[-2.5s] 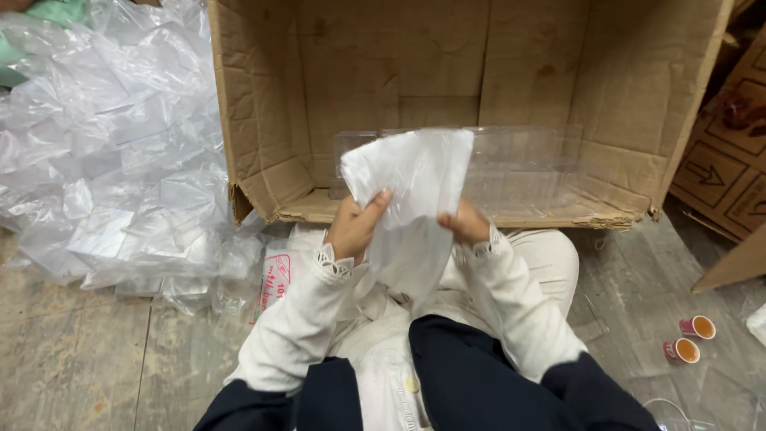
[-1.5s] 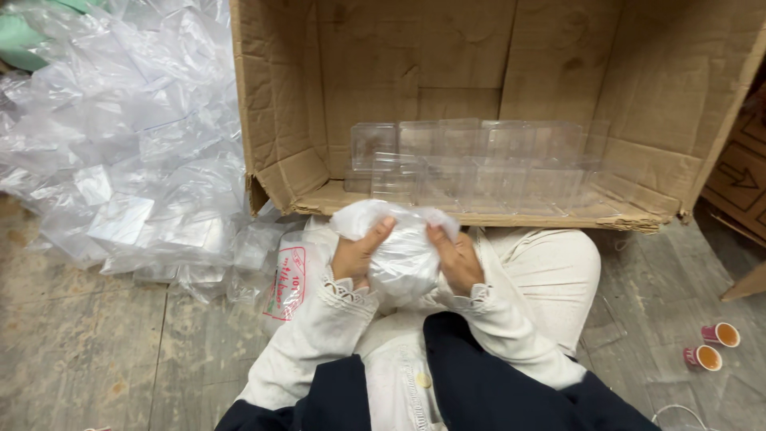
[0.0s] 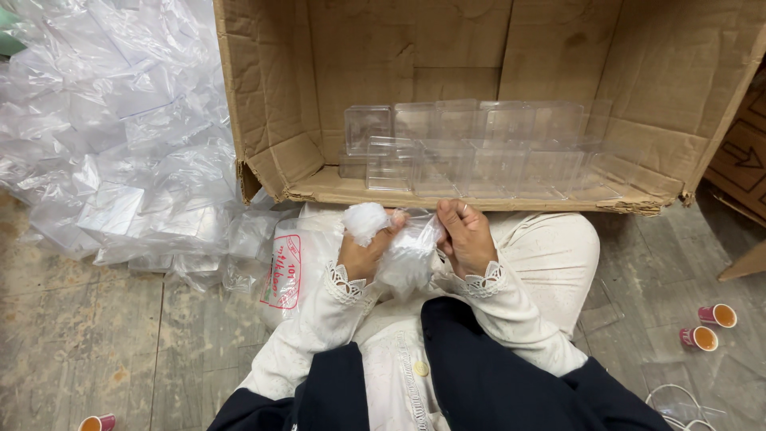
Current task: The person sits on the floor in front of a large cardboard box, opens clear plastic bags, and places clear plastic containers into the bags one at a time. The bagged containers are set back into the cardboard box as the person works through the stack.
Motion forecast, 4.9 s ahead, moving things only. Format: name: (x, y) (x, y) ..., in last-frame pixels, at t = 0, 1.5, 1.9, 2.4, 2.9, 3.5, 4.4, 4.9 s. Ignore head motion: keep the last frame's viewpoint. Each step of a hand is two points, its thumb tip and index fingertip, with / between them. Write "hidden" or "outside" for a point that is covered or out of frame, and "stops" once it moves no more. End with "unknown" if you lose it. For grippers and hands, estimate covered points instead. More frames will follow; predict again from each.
bundle of clear plastic bags: (393, 245) (369, 225) (372, 223) (343, 230) (330, 282) (208, 248) (344, 236) (381, 245)
clear plastic container: (393, 163) hidden (379, 157) (378, 170) (355, 237) (126, 162) hidden hidden
clear plastic bag: (419, 227) (334, 125) (337, 134) (336, 143) (348, 244) (137, 170) hidden hidden
left hand: (402, 223)/(403, 225) (362, 161)/(361, 169) (356, 157)/(355, 166) (324, 150)/(331, 156) (309, 219)/(325, 218) (112, 181)/(124, 187) (330, 204)/(324, 182) (390, 213)/(389, 210)
right hand: (443, 205)/(440, 220) (395, 155)/(397, 159) (404, 152)/(410, 156) (412, 147)/(411, 162) (392, 204)/(382, 206) (361, 218)/(364, 219) (410, 169)/(402, 171) (422, 205)/(416, 204)

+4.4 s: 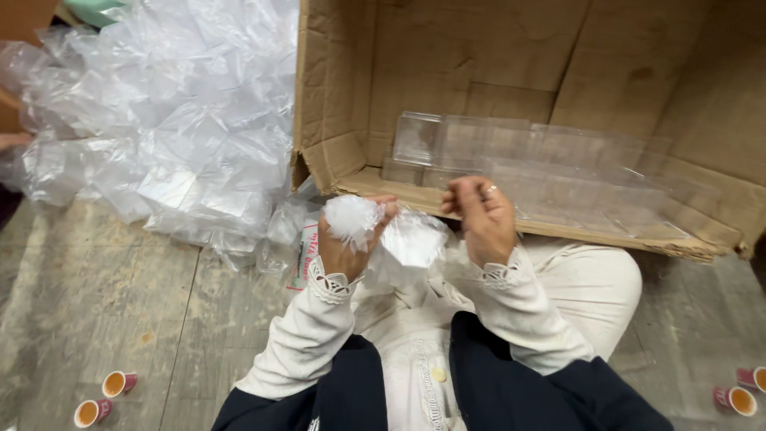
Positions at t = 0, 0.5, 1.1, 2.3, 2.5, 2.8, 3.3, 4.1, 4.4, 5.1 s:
bundle of clear plastic bags: (389, 237) (422, 251) (427, 249) (419, 260) (413, 269) (420, 279) (336, 263) (385, 216) (432, 230) (467, 252)
clear plastic container: (509, 186) (509, 186) (509, 186) (471, 235) (474, 235) (423, 219) (350, 162) hidden hidden hidden
clear plastic bag: hidden (451, 233) (482, 249) (471, 206) (468, 210) (416, 195) (336, 155) hidden hidden hidden
clear plastic bag: hidden hidden hidden hidden hidden hidden hidden hidden (464, 239) (498, 257)
left hand: (381, 204)/(377, 182) (436, 221)/(434, 218) (455, 205)/(457, 201) (430, 196)/(448, 193) (407, 221)/(425, 212) (401, 204)/(410, 197) (294, 185)/(299, 166) (402, 189)/(393, 162) (463, 225)/(453, 211) (493, 229)/(479, 234)
right hand: (460, 180)/(450, 181) (466, 218)/(461, 215) (528, 216)/(530, 204) (512, 218)/(509, 223) (491, 209)/(482, 211) (481, 193)/(458, 193) (419, 183)/(423, 179) (416, 201)/(414, 178) (487, 231)/(487, 220) (521, 231)/(518, 232)

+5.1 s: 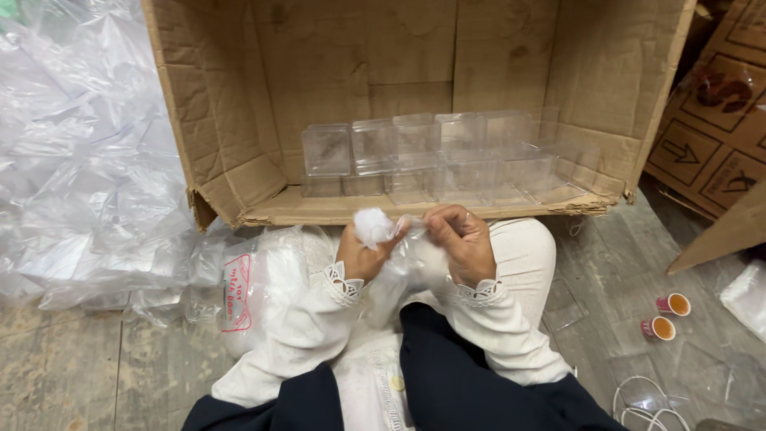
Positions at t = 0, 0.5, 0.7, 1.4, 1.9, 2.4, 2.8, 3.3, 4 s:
bundle of clear plastic bags: (389, 254) (402, 261) (400, 258) (375, 277) (428, 233) (344, 265) (336, 293) (280, 295) (272, 270)
clear plastic container: (464, 180) (464, 180) (464, 180) (464, 180) (460, 178) (386, 211) (367, 217) (237, 179) hidden
clear plastic bag: (419, 251) (427, 250) (429, 252) (441, 264) (455, 189) (377, 232) (359, 226) (244, 187) hidden
left hand: (408, 226)/(398, 233) (414, 234)/(404, 242) (414, 227)/(402, 234) (391, 247)/(396, 256) (450, 149)/(445, 145) (337, 207)/(354, 206) (341, 219)/(366, 215) (194, 228)/(248, 217) (260, 224)/(288, 220)
right hand: (433, 222)/(432, 224) (452, 225)/(450, 232) (452, 223)/(448, 227) (487, 228)/(484, 232) (487, 161)/(488, 163) (420, 201)/(416, 198) (408, 199)/(402, 193) (332, 222)/(333, 212) (402, 208)/(407, 195)

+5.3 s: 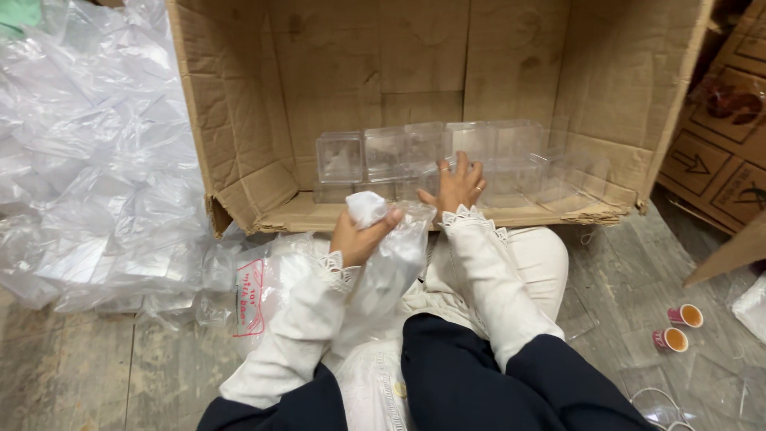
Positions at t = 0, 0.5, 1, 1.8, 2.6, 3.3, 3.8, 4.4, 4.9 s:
bundle of clear plastic bags: (389, 251) (396, 245) (368, 269) (406, 253) hidden (128, 226) (393, 222) (406, 238) (416, 251)
clear plastic container: (461, 186) (461, 188) (461, 188) (433, 202) hidden hidden hidden hidden hidden
clear plastic container: (572, 180) (572, 180) (572, 180) (572, 180) (577, 186) (448, 59) (467, 188) stops
clear plastic bag: hidden (424, 240) (427, 263) (429, 213) hidden hidden hidden hidden hidden
left hand: (397, 215)/(390, 219) (407, 226)/(402, 224) (370, 232)/(379, 233) (404, 185)/(407, 185) unknown
right hand: (420, 190)/(441, 161) (431, 211)/(430, 218) (478, 242)/(473, 235) (472, 185)/(469, 186) (545, 185)/(597, 157) (434, 95)/(480, 42) (446, 186)/(477, 159) (441, 222)/(437, 220) (453, 223)/(449, 224)

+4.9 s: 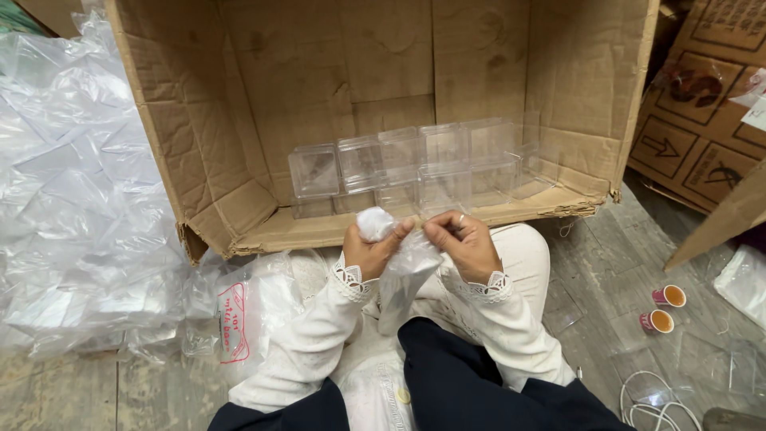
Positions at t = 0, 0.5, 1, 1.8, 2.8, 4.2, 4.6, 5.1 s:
bundle of clear plastic bags: (397, 261) (403, 265) (365, 286) (410, 266) (367, 298) (381, 278) (483, 294) (463, 292)
clear plastic container: (444, 189) (444, 189) (444, 189) (444, 189) (444, 189) (398, 220) (519, 250) (508, 256)
clear plastic bag: hidden (425, 256) (439, 267) (451, 258) (469, 283) (395, 232) (513, 257) (501, 264)
left hand: (407, 226)/(393, 235) (416, 236)/(404, 250) (384, 254)/(378, 265) (441, 261)/(441, 244) (392, 287)/(399, 283) (362, 206)/(366, 220) (476, 230)/(474, 243) (473, 232)/(473, 235)
right hand: (432, 229)/(429, 230) (431, 236)/(428, 241) (502, 250)/(493, 229) (468, 238)/(465, 234) (519, 264)/(514, 252) (438, 198)/(428, 198) (562, 235)/(547, 227) (550, 255)/(545, 255)

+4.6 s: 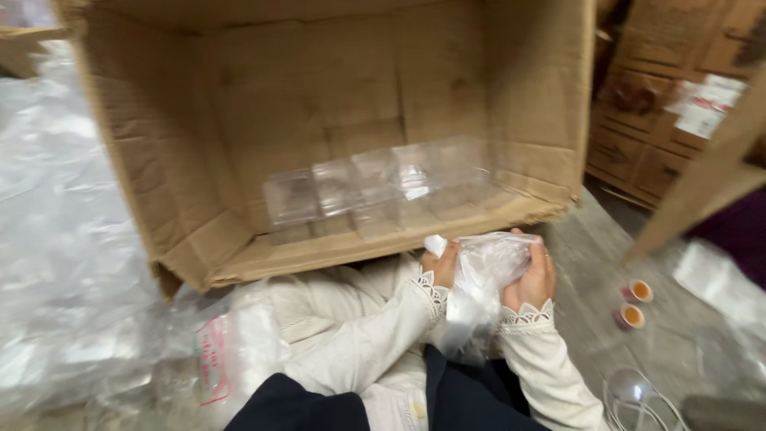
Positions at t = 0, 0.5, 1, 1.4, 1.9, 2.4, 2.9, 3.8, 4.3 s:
bundle of clear plastic bags: (464, 305) (444, 305) (456, 298) (448, 300) (443, 304) (441, 302) (418, 332) (380, 344) (375, 341)
clear plastic container: (493, 259) (485, 265) (496, 265) (496, 268) (496, 278) (473, 252) (468, 254) (411, 286) (404, 292)
clear plastic bag: (488, 266) (478, 274) (488, 271) (485, 276) (482, 281) (468, 246) (465, 248) (408, 292) (399, 301)
left hand: (451, 242)/(451, 256) (449, 244)/(449, 248) (459, 241)/(463, 244) (467, 253)/(465, 243) (453, 256)/(452, 260) (454, 240)/(447, 235) (424, 310)/(428, 296) (371, 306)/(393, 268) (370, 293)/(397, 270)
right hand: (531, 242)/(517, 235) (522, 261)/(518, 261) (532, 272)/(529, 277) (531, 269)/(528, 273) (512, 286)/(515, 281) (484, 273)/(503, 237) (503, 241)/(489, 232) (427, 275)/(425, 261) (438, 271)/(438, 267)

